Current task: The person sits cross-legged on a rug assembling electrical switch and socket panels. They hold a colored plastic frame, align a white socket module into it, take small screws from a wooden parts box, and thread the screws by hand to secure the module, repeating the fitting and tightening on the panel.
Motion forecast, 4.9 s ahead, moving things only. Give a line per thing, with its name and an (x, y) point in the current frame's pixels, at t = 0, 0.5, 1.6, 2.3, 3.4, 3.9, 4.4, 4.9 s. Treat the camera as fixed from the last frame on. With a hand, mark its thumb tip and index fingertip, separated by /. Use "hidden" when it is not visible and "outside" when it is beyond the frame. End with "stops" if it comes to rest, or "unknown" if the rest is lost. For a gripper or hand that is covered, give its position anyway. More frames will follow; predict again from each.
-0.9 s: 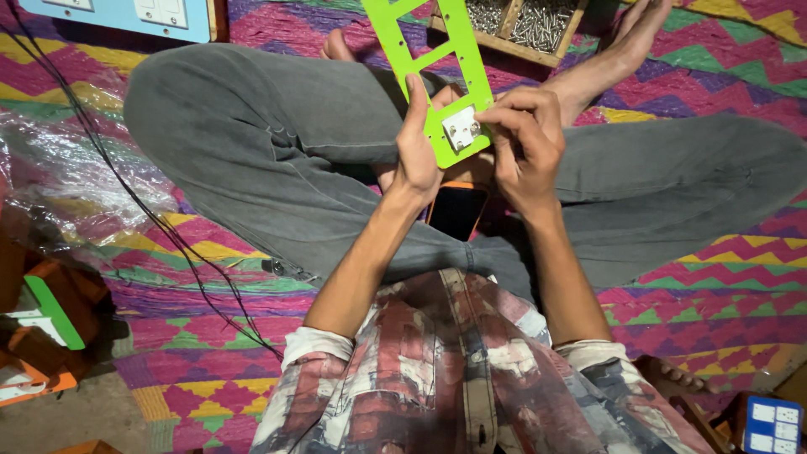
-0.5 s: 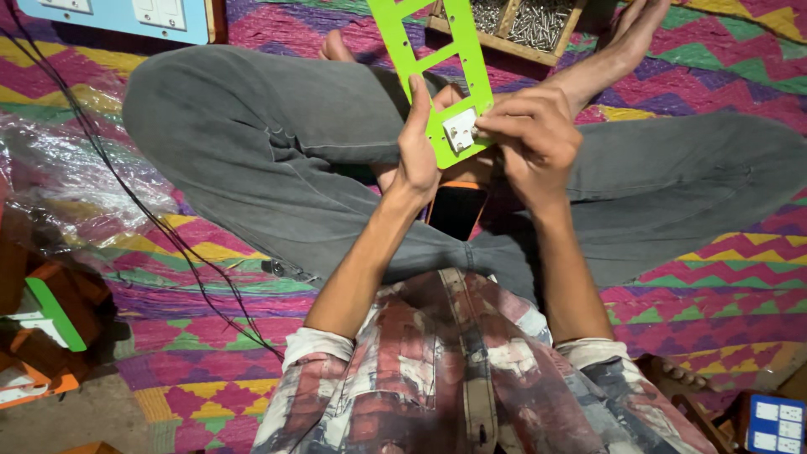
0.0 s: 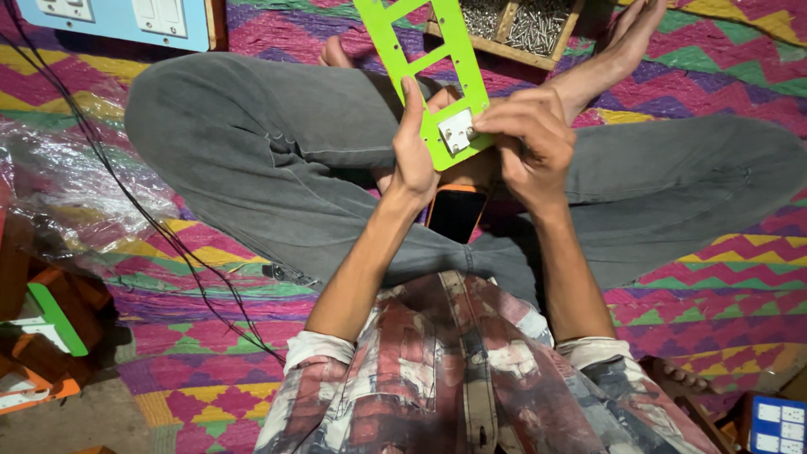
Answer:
green plastic panel frame: (429, 58) (417, 60) (406, 61) (413, 59) (417, 60) (416, 61) (417, 62) (431, 62)
small metal screw: hidden (496, 20) (495, 10) (474, 117) (475, 119) hidden hidden hidden
right hand: (498, 129)/(485, 123) (506, 18)/(515, 12) (496, 12)/(503, 9) (480, 122)/(485, 107) (472, 138)/(487, 113) (470, 138)/(485, 115) (468, 138)/(483, 118) (481, 126)/(490, 117)

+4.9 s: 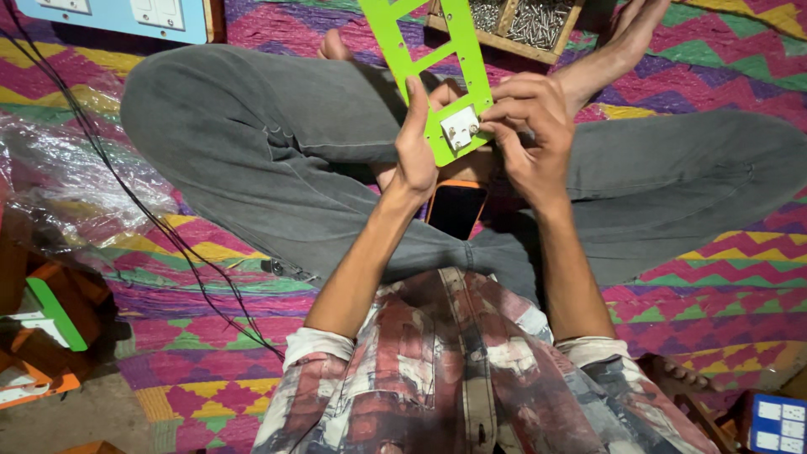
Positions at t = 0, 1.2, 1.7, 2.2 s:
green plastic panel frame: (431, 55) (397, 58) stops
white socket module: (460, 129) (459, 133) (452, 138) (449, 142)
left hand: (407, 81)/(466, 111) (428, 129)/(464, 101) (429, 122)/(451, 110) (420, 114)/(443, 116)
right hand: (482, 121)/(491, 111) (488, 126)/(490, 92) (478, 134)/(477, 114) (474, 138)/(474, 119)

